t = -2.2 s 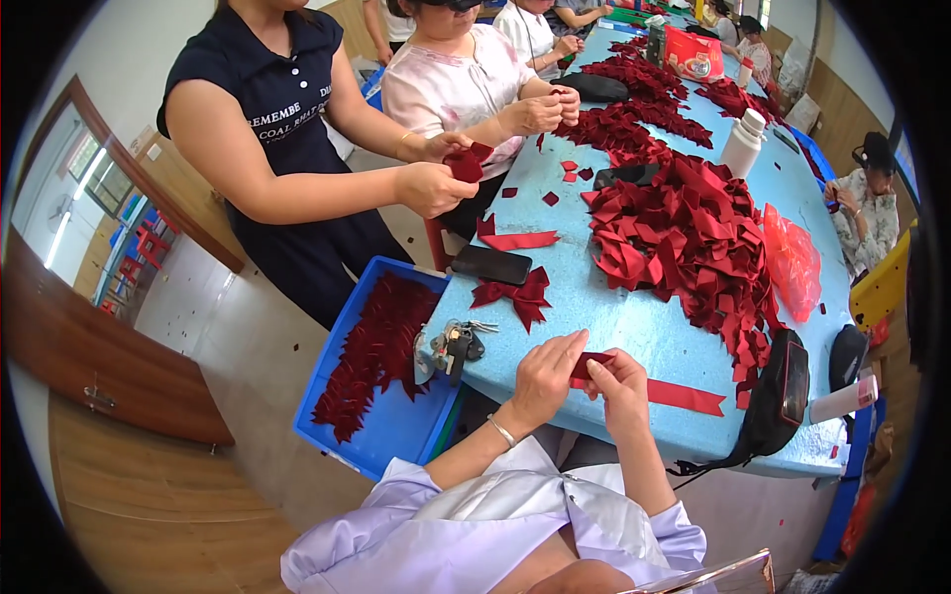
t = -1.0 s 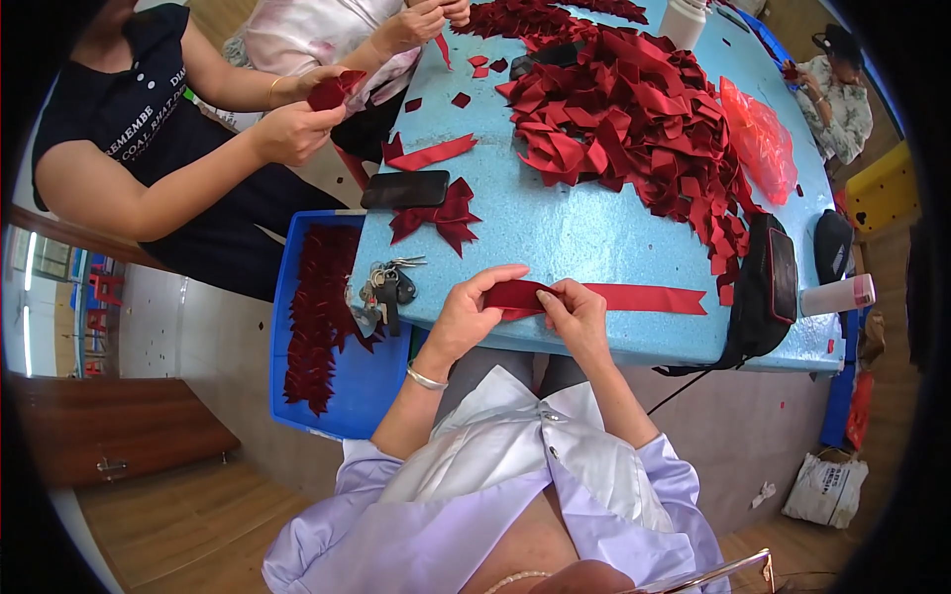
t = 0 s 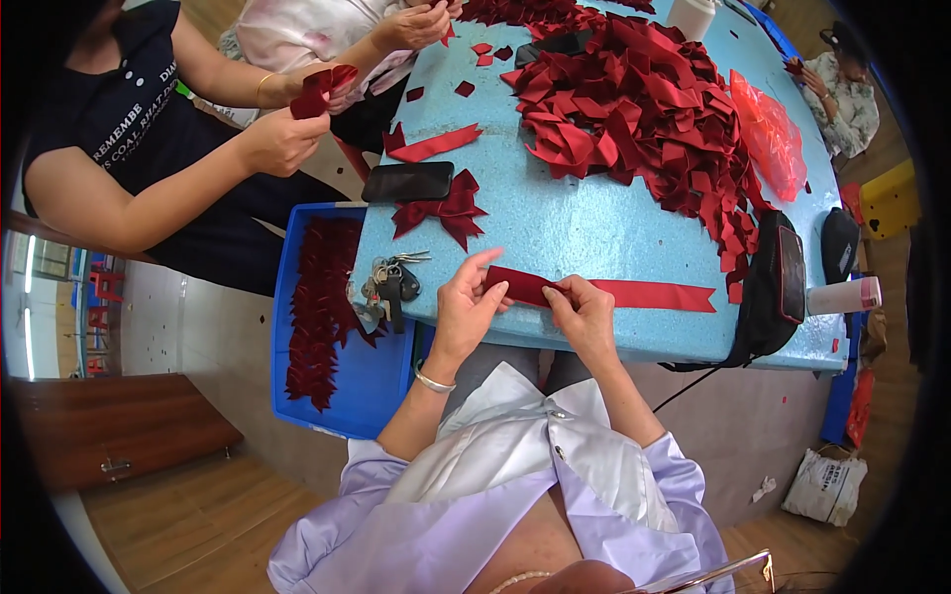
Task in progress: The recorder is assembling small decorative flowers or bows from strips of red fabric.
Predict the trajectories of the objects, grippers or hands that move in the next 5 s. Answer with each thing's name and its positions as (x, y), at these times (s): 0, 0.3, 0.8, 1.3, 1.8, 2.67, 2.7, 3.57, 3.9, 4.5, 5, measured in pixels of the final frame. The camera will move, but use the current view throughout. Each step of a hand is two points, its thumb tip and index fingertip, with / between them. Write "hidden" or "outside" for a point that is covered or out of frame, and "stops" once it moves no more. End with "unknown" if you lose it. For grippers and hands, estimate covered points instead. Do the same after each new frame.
dark red ribbon strip: (535, 290) (537, 288) (545, 285) (561, 293) (579, 299) (593, 330) (592, 332) (605, 330) (603, 331) (605, 322) (595, 324)
left hand: (506, 285)/(505, 259) (503, 280)/(503, 270) (507, 273)/(511, 269) (526, 285)/(530, 280) (536, 294)/(547, 286) (541, 316)/(551, 308) (541, 317)/(550, 309) (562, 323)/(568, 318) (561, 325)/(568, 320) (568, 340)/(572, 326) (566, 333)/(571, 319)
right hand: (550, 290)/(555, 296) (551, 290)/(554, 297) (535, 303)/(538, 299) (568, 313)/(549, 296) (568, 306)/(574, 292) (580, 331)/(577, 321) (580, 332)/(577, 322) (589, 337)/(598, 333) (587, 344)/(595, 337) (587, 340)/(595, 337) (589, 348)/(597, 330)

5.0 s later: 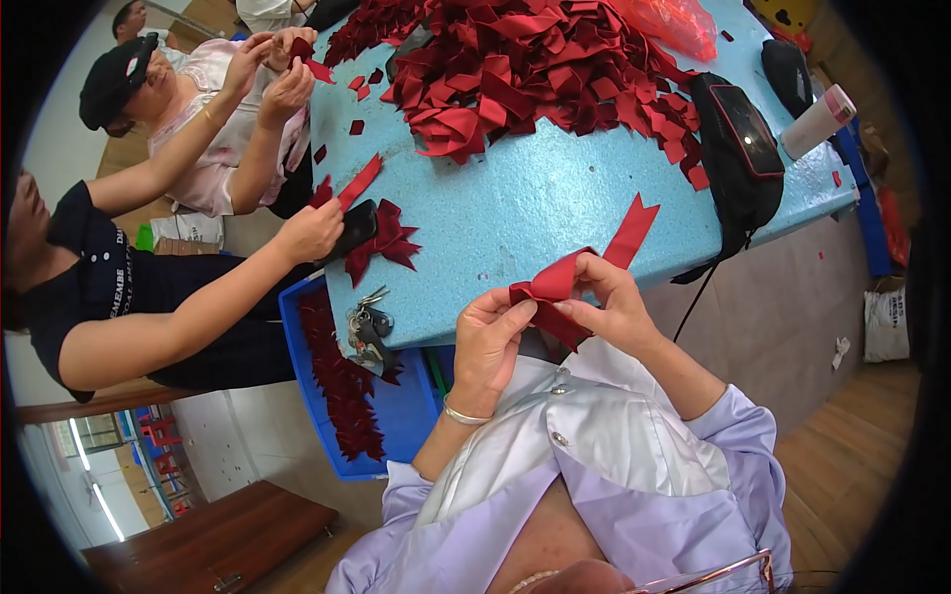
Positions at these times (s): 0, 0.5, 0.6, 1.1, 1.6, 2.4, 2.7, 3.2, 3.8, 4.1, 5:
left hand: (527, 304)/(527, 288) (526, 302)/(524, 289) (525, 300)/(524, 287) (520, 289)/(527, 283) (522, 284)/(522, 269) (535, 302)/(524, 292) (528, 300)/(524, 287) (531, 304)/(527, 279) (540, 295)/(523, 263) (535, 297)/(522, 267) (534, 266)/(534, 254)
right hand: (556, 308)/(556, 288) (545, 304)/(538, 286) (545, 304)/(538, 286) (546, 300)/(535, 285) (542, 296)/(531, 282) (542, 294)/(533, 284) (542, 293)/(536, 280) (544, 291)/(538, 279) (550, 292)/(543, 279) (550, 297)/(542, 283) (551, 268)/(544, 252)

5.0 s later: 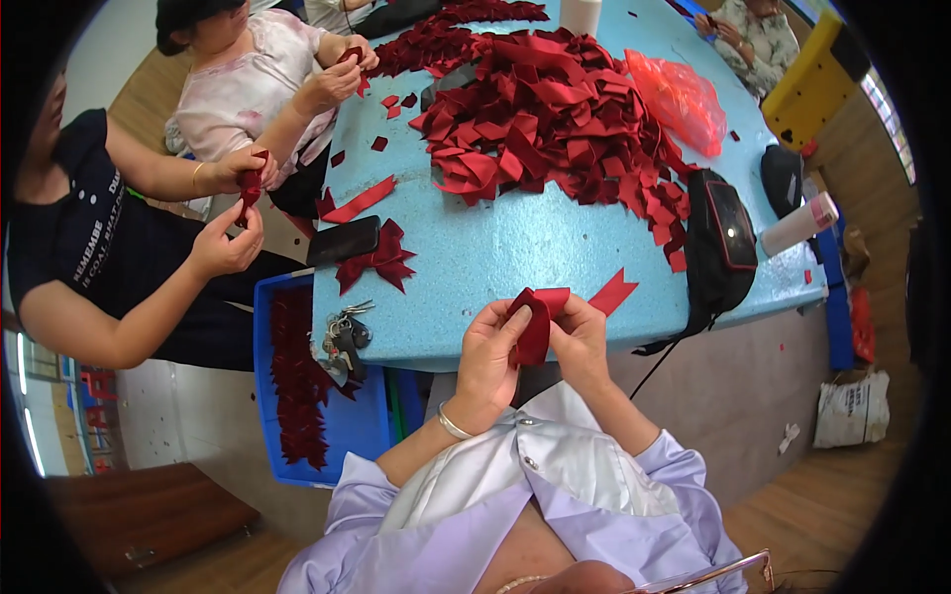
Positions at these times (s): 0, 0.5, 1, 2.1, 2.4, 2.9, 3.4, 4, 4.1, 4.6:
dark red ribbon strip: (535, 313) (546, 293) (569, 295) (555, 306) (563, 299) stops
left hand: (522, 311)/(522, 301) (522, 277)/(527, 272) (533, 299)/(534, 287) (533, 293)/(532, 284) (546, 324)/(544, 290) (549, 326)/(553, 297) (540, 314)/(540, 288) (536, 318)/(532, 289) (536, 319)/(530, 286) (535, 327)/(522, 290)
right hand: (535, 316)/(531, 300) (526, 316)/(536, 279) (547, 304)/(546, 291) (539, 320)/(537, 305) (554, 309)/(553, 297) (555, 314)/(554, 302) (568, 307)/(567, 296) (555, 311)/(551, 299) (552, 313)/(548, 301) (546, 320)/(553, 301)

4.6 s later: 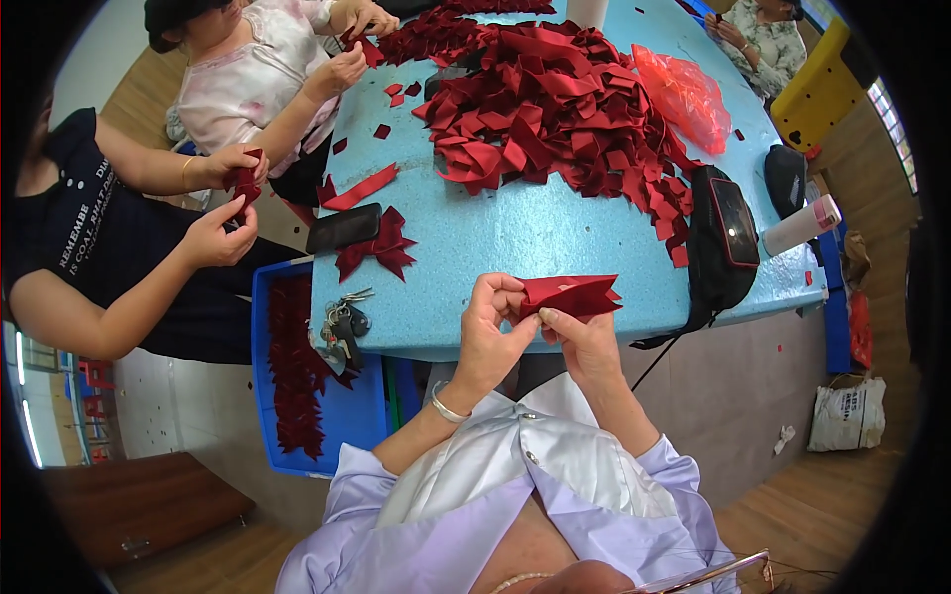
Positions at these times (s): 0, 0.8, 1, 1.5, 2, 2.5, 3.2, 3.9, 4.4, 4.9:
dark red ribbon strip: (565, 294) (567, 304) (568, 300) (567, 298) (581, 307) (594, 272) (588, 269) (599, 261) stops
left hand: (535, 319)/(523, 282) (546, 307)/(561, 265) (550, 308)/(560, 255) (563, 307)/(550, 230) (611, 347)/(654, 314) (582, 287)/(577, 271) (576, 282)/(567, 271) (587, 275)/(583, 260) (587, 265)/(587, 258) (588, 265)/(589, 256)
right hand: (546, 312)/(554, 293) (556, 330)/(561, 302) (558, 327)/(563, 300) (560, 326)/(565, 314) (574, 297)/(577, 293) (600, 263)/(604, 259) (596, 269)/(602, 259) (602, 266)/(604, 255) stops

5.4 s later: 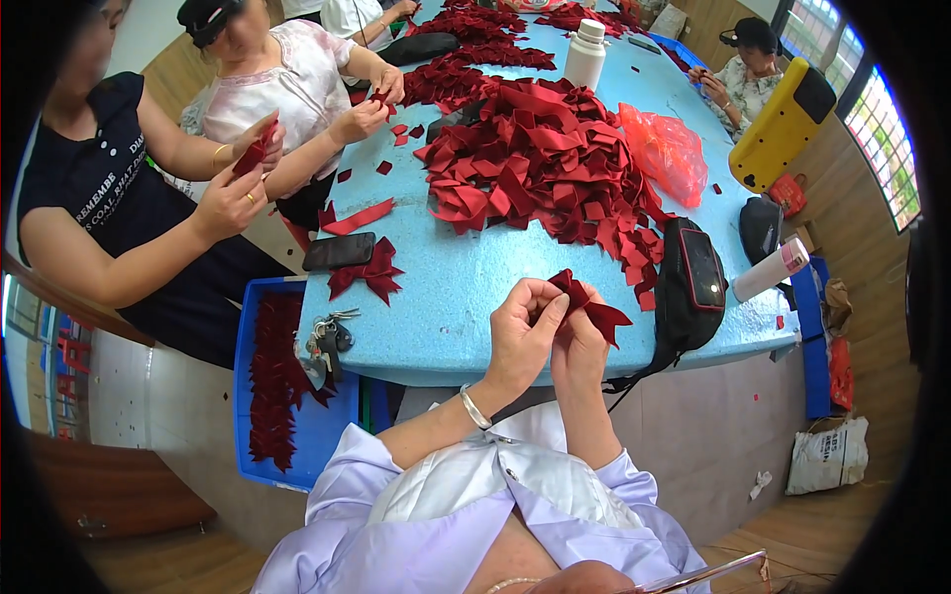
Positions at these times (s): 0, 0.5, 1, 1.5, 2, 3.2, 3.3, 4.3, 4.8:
dark red ribbon strip: (575, 296) (576, 296) (579, 298) (570, 314) (559, 343) (555, 352) (555, 352) (562, 362) (562, 360)
left hand: (561, 301)/(560, 298) (561, 306)/(562, 304) (562, 305)/(561, 302) (544, 329)/(545, 320) (529, 351)/(529, 345) (538, 362)/(543, 351) (539, 361)/(543, 351) (540, 369)/(554, 360) (539, 368)/(555, 358)
right hand: (571, 301)/(574, 288) (579, 295)/(581, 285) (581, 298)/(579, 288) (577, 314)/(572, 301) (562, 347)/(551, 329) (556, 362)/(550, 352) (555, 362)/(550, 351) (554, 375)/(552, 363) (554, 373)/(551, 361)

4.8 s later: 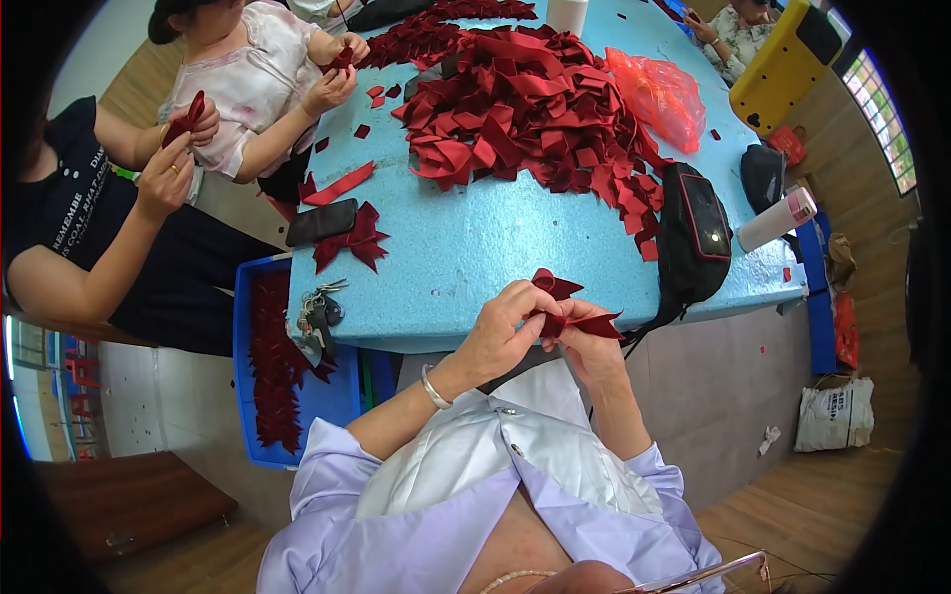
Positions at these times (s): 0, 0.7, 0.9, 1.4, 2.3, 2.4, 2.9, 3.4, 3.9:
left hand: (538, 327)/(554, 315) (555, 314)/(559, 304) (540, 311)/(548, 299) (537, 324)/(549, 314) (541, 323)/(555, 315) (536, 324)/(552, 320) (538, 324)/(547, 312) (544, 335)/(551, 326) (534, 321)/(542, 309)

